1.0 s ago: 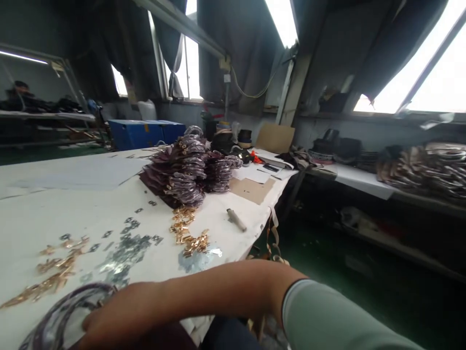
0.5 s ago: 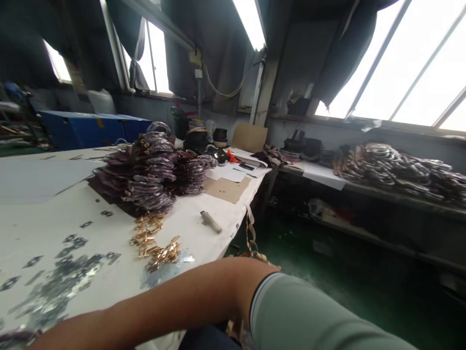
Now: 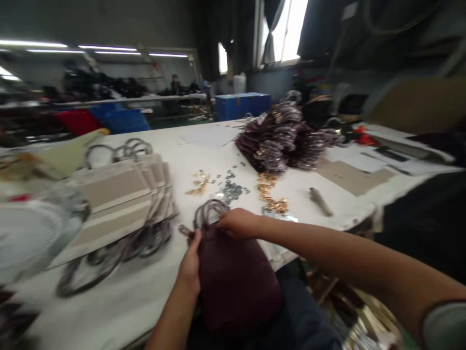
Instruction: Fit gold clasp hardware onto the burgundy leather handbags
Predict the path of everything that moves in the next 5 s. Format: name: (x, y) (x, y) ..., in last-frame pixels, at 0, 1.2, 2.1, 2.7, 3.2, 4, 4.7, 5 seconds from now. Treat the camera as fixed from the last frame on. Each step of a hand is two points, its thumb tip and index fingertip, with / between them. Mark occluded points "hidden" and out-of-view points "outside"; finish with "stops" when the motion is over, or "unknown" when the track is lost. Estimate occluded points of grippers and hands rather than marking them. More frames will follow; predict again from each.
burgundy handbag panel with beige lining: (234, 272) (233, 277) (233, 276) (234, 279) (233, 287) (221, 302) (234, 271) (238, 269)
right hand: (224, 234)/(218, 235) (224, 234)/(216, 235) (224, 236)/(215, 237) (222, 239)/(218, 241) (222, 249)/(213, 243) (235, 265)/(230, 250) (280, 219)/(278, 217) (289, 212)/(289, 213)

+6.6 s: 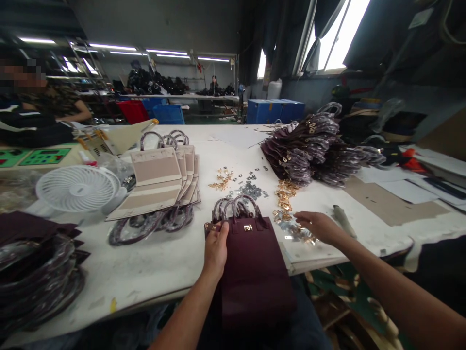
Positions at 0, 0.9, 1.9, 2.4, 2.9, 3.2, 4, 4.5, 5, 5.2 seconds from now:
burgundy handbag panel with beige lining: (255, 269) (253, 268) (253, 269) (249, 269) (241, 274) (239, 275) (243, 276) stops
left hand: (227, 224)/(229, 223) (227, 223)/(230, 222) (227, 224)/(231, 223) (225, 225)/(231, 225) (216, 228)/(223, 228) (215, 228)/(223, 228) (218, 231)/(225, 226) (220, 230)/(224, 230) (222, 230)/(226, 234) (221, 231)/(227, 234)
right hand: (300, 221)/(294, 218) (299, 219)/(294, 215) (300, 228)/(301, 230) (293, 221)/(291, 219) (229, 235)/(232, 234) (231, 234)/(231, 228) (229, 237)/(228, 236) (229, 237)/(228, 234) (229, 239)/(227, 239) (229, 239)/(227, 242)

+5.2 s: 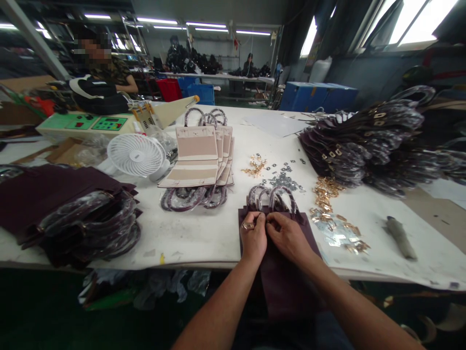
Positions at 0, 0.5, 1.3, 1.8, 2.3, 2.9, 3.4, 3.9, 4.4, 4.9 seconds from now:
burgundy handbag panel with beige lining: (281, 264) (281, 264) (281, 260) (281, 258) (277, 260) (282, 258) (283, 262) (286, 269) (286, 293) (285, 293)
small gold clasp piece: hidden hidden hidden hidden hidden (314, 219) (313, 220) (324, 232) (322, 253) (319, 252)
left hand: (261, 214)/(265, 218) (262, 213)/(266, 218) (273, 215)/(259, 203) (300, 213)/(308, 204) (317, 225)/(320, 229) (304, 222)/(299, 214) (304, 228)/(299, 211) (310, 228)/(304, 221) (310, 250)/(308, 242) (311, 249)/(307, 245)
right hand: (269, 224)/(265, 226) (269, 220)/(270, 222) (339, 223)/(343, 225) (324, 230)/(317, 226) (302, 231)/(297, 228) (322, 221)/(312, 218) (319, 224)/(313, 223) (331, 237)/(324, 236) (331, 260)/(323, 257) (326, 258)/(319, 256)

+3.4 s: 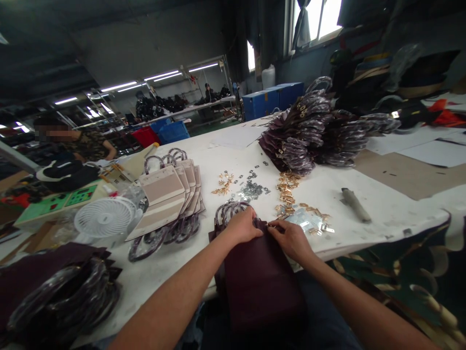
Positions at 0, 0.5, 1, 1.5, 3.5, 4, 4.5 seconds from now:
burgundy handbag panel with beige lining: (261, 272) (258, 280) (260, 305) (259, 306) (158, 269) (158, 272) (154, 218)
small gold clasp piece: (267, 225) (268, 235) (266, 257) (265, 256) hidden hidden hidden
left hand: (261, 234)/(255, 219) (258, 235)/(250, 231) (256, 258)/(249, 252) (255, 256)/(247, 256) unknown
right hand: (271, 227)/(268, 227) (273, 238)/(271, 238) (272, 261)/(270, 260) (269, 260)/(267, 259) (174, 329)/(137, 297) (206, 253)/(204, 253) unknown

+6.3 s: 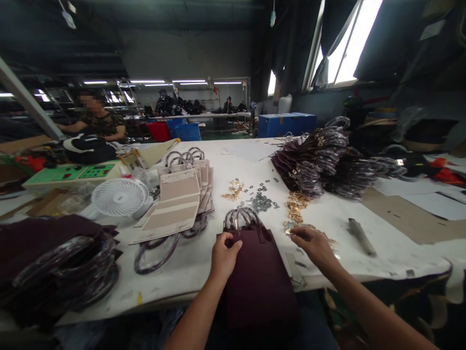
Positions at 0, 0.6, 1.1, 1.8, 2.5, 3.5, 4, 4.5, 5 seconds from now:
burgundy handbag panel with beige lining: (256, 279) (252, 277) (241, 282) (235, 282) (238, 288) (236, 285) (243, 279) (265, 278) (277, 277)
small gold clasp piece: (288, 232) (254, 250) (233, 246) (233, 248) (231, 251) hidden hidden (236, 242) hidden
left hand: (239, 241)/(235, 240) (226, 242)/(227, 237) (222, 243)/(226, 239) (221, 245)/(226, 239) (225, 246)/(227, 239) (224, 247)/(228, 241) (225, 243)/(228, 238) (232, 236)/(226, 231) (259, 237)/(262, 231)
right hand: (293, 235)/(292, 234) (256, 251)/(257, 252) (232, 247)/(236, 246) (233, 250)/(233, 245) (231, 251)/(231, 248) (232, 249)/(230, 251) (232, 245)/(234, 243) (297, 243)/(295, 242) (312, 251)/(309, 249)

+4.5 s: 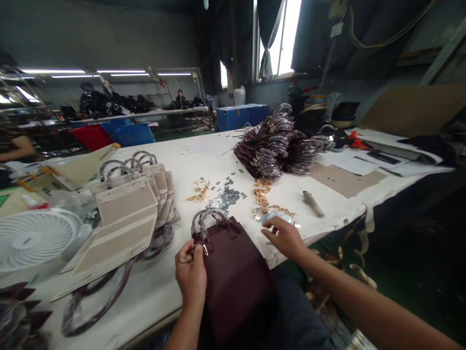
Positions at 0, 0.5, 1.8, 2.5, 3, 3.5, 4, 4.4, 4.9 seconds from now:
burgundy handbag panel with beige lining: (237, 277) (241, 276) (241, 281) (233, 285) (241, 282) (245, 280) stops
small gold clasp piece: hidden hidden (233, 247) (240, 238) (244, 232) (246, 237) (244, 238) (245, 237) (250, 234)
left hand: (199, 245)/(192, 242) (226, 237)/(228, 230) (238, 232)/(238, 231) (253, 225)/(249, 220) (239, 231)/(237, 232) (238, 244)/(232, 240) (241, 243)/(231, 245) (242, 243)/(235, 242) (243, 239)/(240, 234)
right hand: (263, 231)/(262, 230) (278, 233)/(275, 231) (237, 249)/(239, 250) (237, 249)/(233, 244) (246, 231)/(247, 234) (248, 239)/(247, 239) (247, 240)/(246, 241) (247, 238)/(243, 235) (251, 237)/(247, 235)

